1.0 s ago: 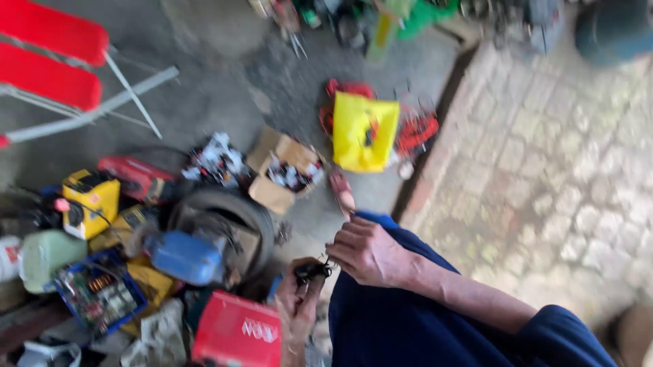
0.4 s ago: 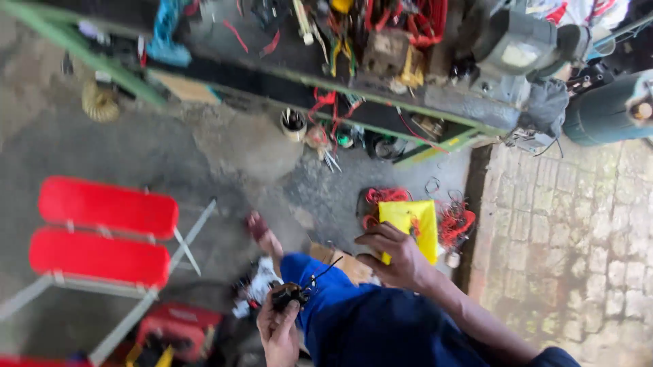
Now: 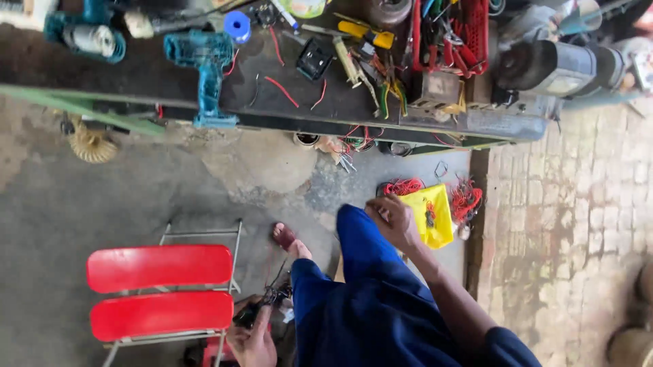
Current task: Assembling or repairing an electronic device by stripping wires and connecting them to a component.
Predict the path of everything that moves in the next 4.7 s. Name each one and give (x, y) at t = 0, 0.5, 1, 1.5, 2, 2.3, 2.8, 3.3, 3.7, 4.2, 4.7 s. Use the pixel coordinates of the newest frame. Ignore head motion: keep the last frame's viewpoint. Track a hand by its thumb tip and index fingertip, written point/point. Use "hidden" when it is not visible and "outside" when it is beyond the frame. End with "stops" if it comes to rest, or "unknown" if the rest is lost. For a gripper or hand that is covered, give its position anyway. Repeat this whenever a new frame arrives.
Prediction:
black trigger switch with wires: (255, 309) (255, 219) (250, 172) (239, 155) (239, 149) (239, 148) (243, 149) (238, 148) (233, 151) (231, 152) (226, 152)
long-nose pliers with green and yellow handles: (391, 90) (391, 90) (390, 101) (409, 145) (328, 168) (295, 187) (283, 181) (273, 186) (271, 185) (266, 190) (262, 190)
left hand: (265, 309)/(257, 309) (270, 225)/(260, 213) (263, 181)/(259, 172) (244, 162)/(248, 156) (247, 160)/(254, 152) (253, 159)/(254, 149) (258, 159)/(261, 146) (257, 158)/(261, 146) (251, 159)/(252, 150) (251, 160)/(248, 153) (246, 161)/(244, 154)
right hand: (368, 208)/(368, 203) (378, 105)/(399, 101) (387, 103)/(406, 89) (411, 157)/(410, 144) (312, 183)/(313, 188) (287, 199)/(297, 207) (273, 189)/(281, 196) (264, 194)/(273, 206) (259, 193)/(271, 206) (256, 198)/(268, 214) (253, 198)/(266, 213)

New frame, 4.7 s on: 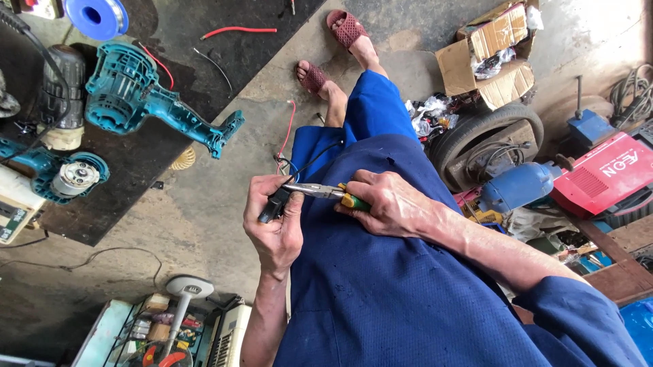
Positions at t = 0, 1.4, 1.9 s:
black trigger switch with wires: (274, 202) (254, 206) (256, 192)
long-nose pliers with green and yellow handles: (336, 193) outside outside
left hand: (297, 188)/(288, 181) (254, 194)/(258, 194) (265, 196)/(259, 179)
right hand: (336, 208)/(357, 205) outside/(385, 0) outside

